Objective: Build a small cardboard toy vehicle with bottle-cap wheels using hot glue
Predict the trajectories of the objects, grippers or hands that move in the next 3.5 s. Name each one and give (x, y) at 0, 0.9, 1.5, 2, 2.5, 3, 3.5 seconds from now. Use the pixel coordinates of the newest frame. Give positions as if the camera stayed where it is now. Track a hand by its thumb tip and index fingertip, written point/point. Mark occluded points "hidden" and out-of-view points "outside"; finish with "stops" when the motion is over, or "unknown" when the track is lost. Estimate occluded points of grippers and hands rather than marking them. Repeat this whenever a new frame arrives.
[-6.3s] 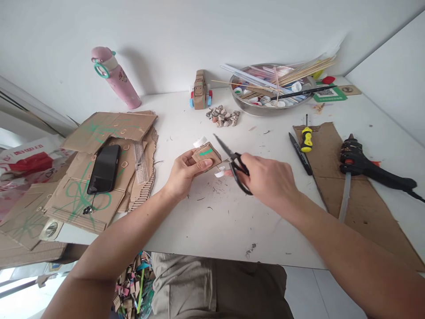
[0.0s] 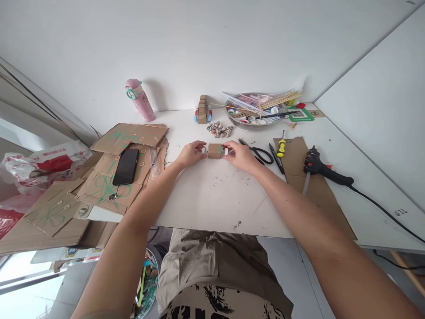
left hand: (202, 157)/(206, 146) (208, 162)/(210, 150) (199, 161)/(202, 151) (199, 160)/(204, 153) (199, 159)/(203, 153) (200, 160)/(203, 153) (197, 150)/(199, 153)
right hand: (221, 157)/(216, 148) (219, 160)/(217, 151) (219, 160)/(216, 153) (221, 160)/(217, 156) (221, 160)/(217, 156) (221, 160)/(215, 152) (228, 154)/(218, 157)

